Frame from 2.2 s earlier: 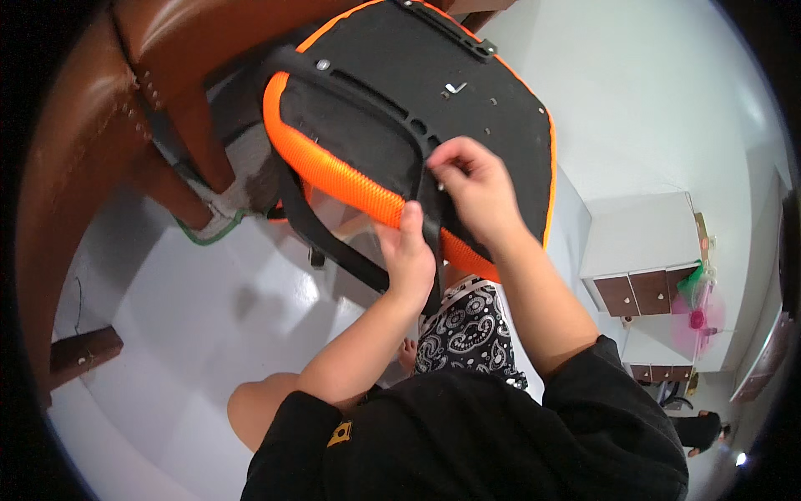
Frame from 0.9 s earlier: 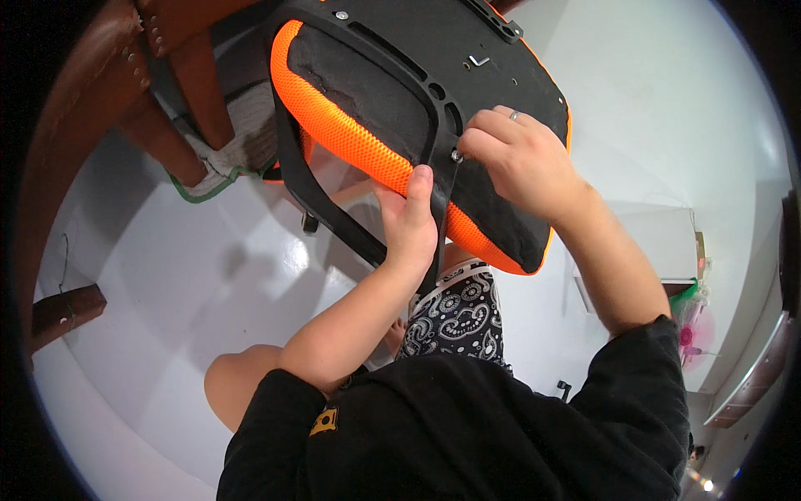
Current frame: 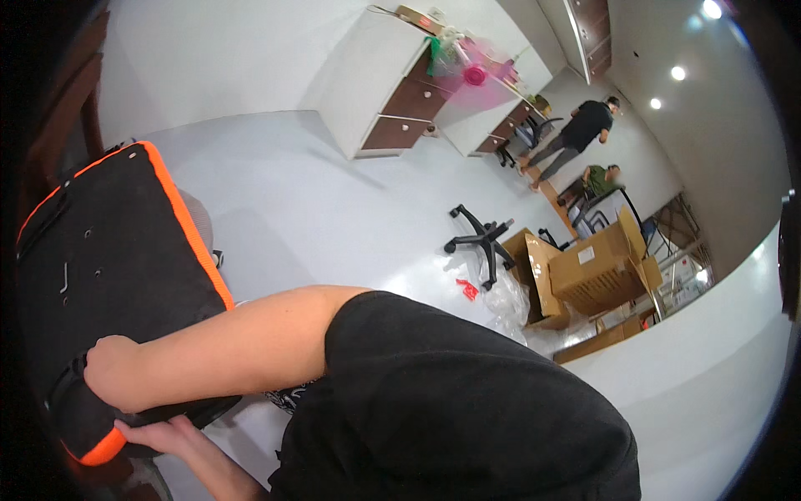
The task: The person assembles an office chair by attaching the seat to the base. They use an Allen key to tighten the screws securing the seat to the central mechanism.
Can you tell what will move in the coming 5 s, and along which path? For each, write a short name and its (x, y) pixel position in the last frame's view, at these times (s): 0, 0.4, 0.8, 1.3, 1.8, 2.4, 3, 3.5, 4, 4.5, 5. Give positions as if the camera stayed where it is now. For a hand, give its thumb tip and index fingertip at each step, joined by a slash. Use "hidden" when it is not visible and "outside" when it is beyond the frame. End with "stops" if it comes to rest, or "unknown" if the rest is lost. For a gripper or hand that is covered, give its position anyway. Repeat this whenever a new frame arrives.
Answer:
black and orange chair seat with armrests: (106, 282) (124, 299) (90, 305) (102, 367) (94, 396) (111, 414) (99, 404) (82, 369) (86, 374) (87, 383) (83, 376)
silver Allen key: hidden hidden hidden (146, 394) (152, 404) (115, 395) (84, 384) (101, 399) (121, 385) (120, 372) (120, 367)
silver screw: hidden hidden hidden hidden hidden hidden (106, 387) (106, 387) (128, 390) (122, 377) (120, 371)
left hand: (114, 421)/(119, 393) (120, 424)/(126, 399) (126, 427)/(127, 394) (145, 431)/(144, 390) (138, 448)/(127, 392) (122, 441)/(105, 395) (119, 434)/(104, 399) (139, 417)/(126, 398) (147, 411)/(131, 398) (136, 408)/(126, 402) (135, 395)/(125, 389)
right hand: (126, 394)/(120, 386) (130, 407)/(121, 396) (146, 388)/(130, 384) (144, 386)/(125, 387) (151, 397)/(126, 386) (132, 406)/(126, 370) (91, 399)/(113, 370) (118, 399)/(109, 396) (124, 380)/(110, 383) (120, 374)/(121, 365) (115, 372)/(126, 358)

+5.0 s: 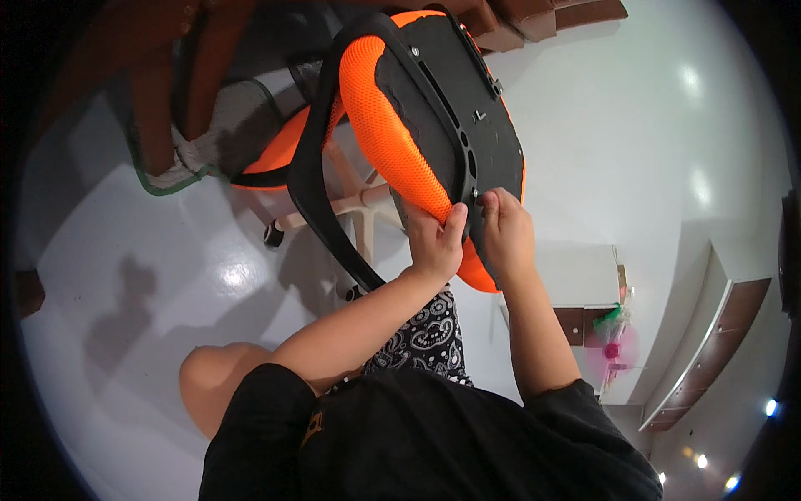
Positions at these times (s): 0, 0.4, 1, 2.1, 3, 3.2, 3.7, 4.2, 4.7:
black and orange chair seat with armrests: (444, 132) (434, 140) (430, 130) (437, 137) (431, 130) (439, 126) (461, 127) (448, 126) (452, 140)
silver Allen key: (482, 195) (474, 189) (479, 188) (471, 210) hidden hidden hidden hidden (471, 193)
left hand: (457, 208)/(427, 184) (456, 200)/(422, 176) (447, 202)/(408, 175) (451, 225)/(425, 197) (449, 208)/(406, 177) (451, 207)/(408, 179) (454, 214)/(419, 184) (450, 216)/(411, 180) (446, 212)/(407, 185)
right hand: (488, 194)/(486, 203) (481, 193)/(482, 193) (487, 205)/(478, 190) (466, 220)/(457, 187) (463, 184)/(455, 186) (468, 196)/(461, 193) (490, 188)/(483, 192) (477, 193)/(477, 188) (468, 194)/(476, 187)

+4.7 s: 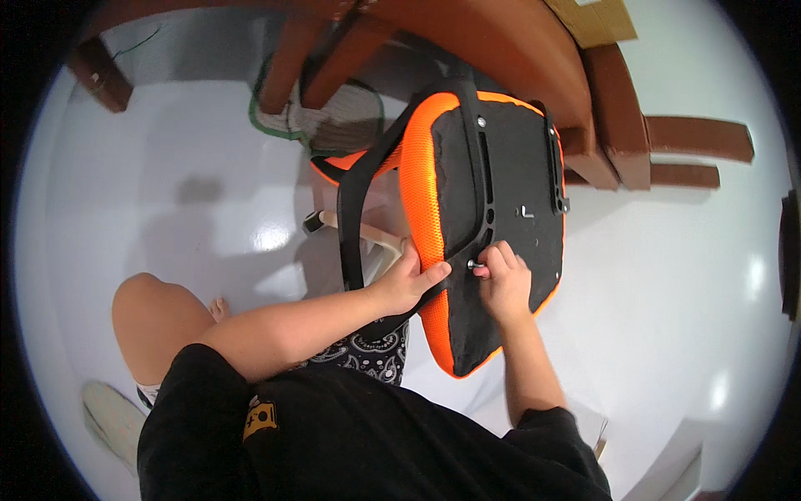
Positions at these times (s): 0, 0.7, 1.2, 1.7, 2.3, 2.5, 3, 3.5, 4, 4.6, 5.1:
black and orange chair seat with armrests: (486, 213) (472, 199) (478, 203) (496, 207) (494, 213) (494, 210) (484, 209) (497, 216) (492, 213) (481, 200) (481, 206)
silver Allen key: (479, 266) (485, 260) (494, 280) (494, 276) (476, 264) (493, 250) (488, 256) (484, 262) (489, 263) (489, 267) (479, 272)
left hand: (447, 266)/(433, 233) (463, 258)/(450, 228) (462, 269)/(453, 243) (449, 267)/(439, 234) (444, 265)/(442, 239) (452, 269)/(446, 238) (462, 276)/(445, 228) (460, 277)/(446, 234) (466, 279)/(449, 235) (469, 273)/(452, 236) (459, 269)/(442, 229)
right hand: (476, 266)/(486, 264) (487, 256)/(486, 271) (501, 293)/(496, 274) (496, 288)/(495, 272) (459, 272)/(478, 241) (471, 238)/(499, 221) (480, 257)/(472, 244) (482, 261)/(481, 248) (479, 269)/(496, 260) (481, 274)/(479, 284) (480, 288)/(483, 246)

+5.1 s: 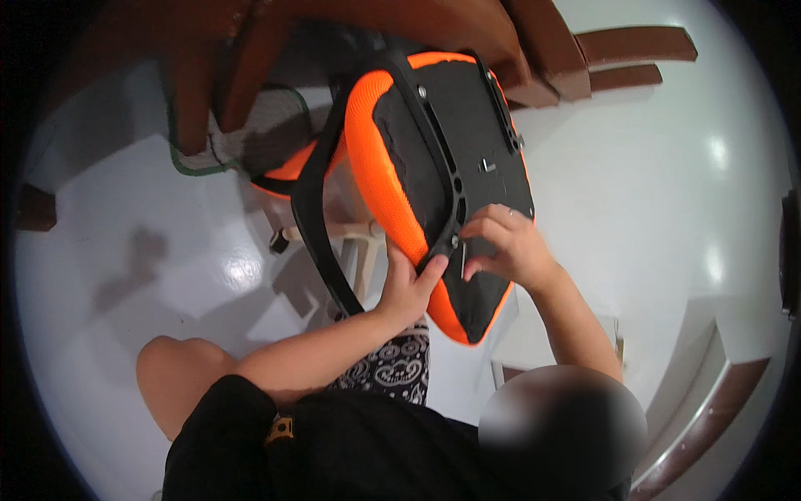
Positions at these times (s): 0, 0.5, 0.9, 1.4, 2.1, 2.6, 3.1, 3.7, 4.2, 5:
black and orange chair seat with armrests: (444, 182) (448, 187) (434, 183) (438, 185) (436, 194) (443, 176) (430, 163) (431, 167) (457, 164) (446, 169)
silver Allen key: (464, 257) (445, 258) (450, 232) (447, 240) (465, 241) (473, 222) (463, 210) (467, 232) (482, 239) hidden
silver screw: (454, 240) hidden hidden hidden (457, 244) (465, 224) (456, 208) (455, 221) hidden hidden
left hand: (441, 259)/(408, 219) (429, 275)/(403, 234) (440, 271)/(402, 222) (446, 281)/(402, 222) (450, 278)/(409, 221) (454, 251)/(410, 198) (445, 227)/(408, 190) (442, 233)/(411, 207) (442, 237)/(410, 202) (432, 253)/(414, 219)
right hand: (469, 273)/(460, 228) (434, 272)/(431, 245) (440, 231)/(450, 223) (473, 244)/(462, 245) (462, 252)/(466, 230) (465, 223)/(472, 212) (465, 209)/(465, 219) (471, 254)/(474, 228) (491, 265)/(465, 220) (440, 221)/(436, 203)

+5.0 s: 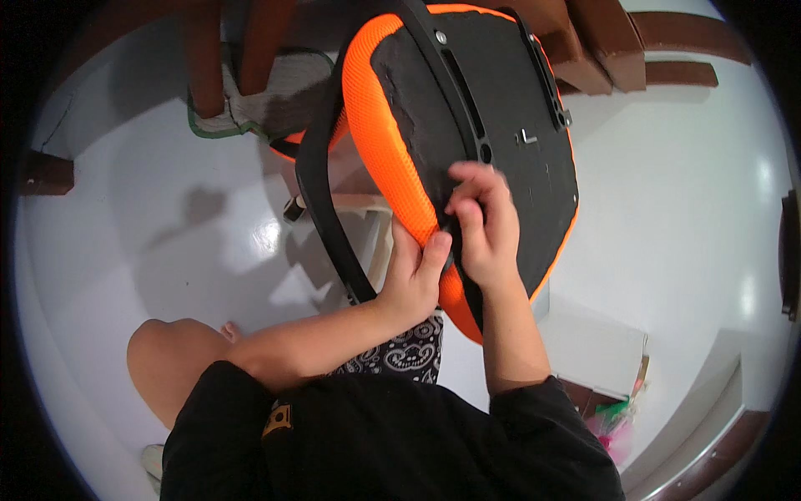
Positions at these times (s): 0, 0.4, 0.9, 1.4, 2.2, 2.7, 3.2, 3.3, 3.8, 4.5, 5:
black and orange chair seat with armrests: (466, 144) (466, 147) (455, 137) (471, 146) (467, 144) (509, 140) (507, 165) (508, 170) (513, 172) (506, 182) (490, 185)
silver Allen key: hidden hidden hidden (496, 226) (412, 209) (420, 251) (443, 295) (445, 296) (449, 301) (450, 291) (457, 241)
silver screw: hidden hidden hidden (486, 226) (403, 200) (416, 240) (437, 289) (443, 290) (450, 295) (454, 288) (458, 276)
left hand: (444, 238)/(428, 197) (456, 236)/(421, 187) (455, 230)/(413, 175) (454, 242)/(419, 192) (366, 188)/(348, 224) (430, 120)/(446, 92) (431, 154)/(446, 117) (438, 157)/(450, 120) (446, 166)/(462, 127) (430, 161)/(451, 136) (407, 140)/(440, 118)
right hand: (453, 202)/(451, 181) (469, 221)/(462, 211) (480, 197)/(477, 192) (488, 234)/(508, 216) (403, 221)/(413, 222) (416, 248)/(431, 254) (441, 294)/(444, 308) (448, 292)/(443, 311) (454, 291)/(438, 319) (444, 288)/(425, 303) (452, 253)/(464, 237)

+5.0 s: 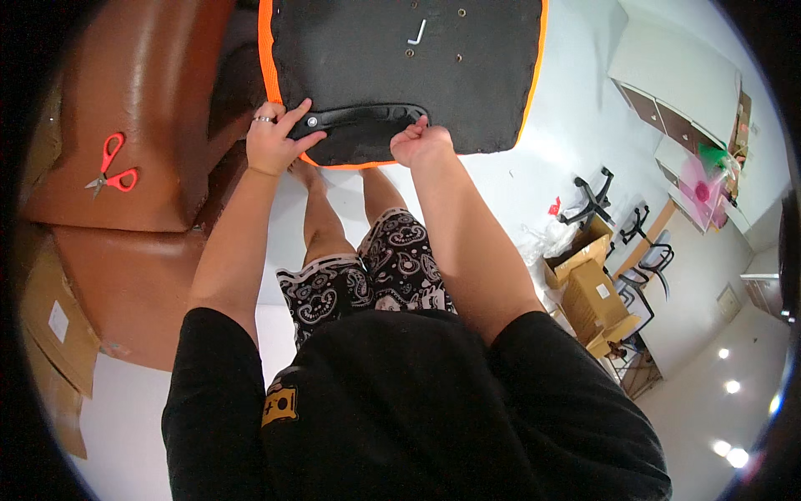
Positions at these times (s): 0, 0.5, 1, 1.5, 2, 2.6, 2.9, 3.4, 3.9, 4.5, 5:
black and orange chair seat with armrests: (403, 63) (403, 54) (387, 59) (383, 61) (390, 72) (414, 70) (422, 64) (448, 61) (440, 70) (402, 63) (399, 55)
silver Allen key: (419, 123) (432, 134) (439, 140) (430, 148) (435, 146) (457, 135) (470, 132) (481, 128) (460, 133) (421, 140) (432, 156)
silver screw: (440, 146) (432, 142) (437, 146) (425, 149) (429, 143) (450, 130) (463, 127) (480, 120) (463, 125) (420, 135) (416, 137)
left hand: (318, 137)/(309, 103) (325, 132)/(315, 99) (319, 140)/(308, 106) (312, 137)/(299, 106) (313, 133)/(297, 102) (335, 115)/(319, 82) (350, 104)/(335, 71) (372, 88)/(361, 52) (362, 103)/(357, 68) (314, 125)/(303, 92) (303, 122)/(295, 100)
right hand: (424, 131)/(420, 120) (428, 127)/(447, 141) (432, 130)/(448, 149) (434, 152)/(437, 139) (433, 148)/(440, 137) (456, 142)/(469, 140) (468, 134)/(483, 139) (479, 129)/(469, 143) (452, 133)/(448, 149) (418, 141)/(410, 156) (424, 162)/(423, 168)

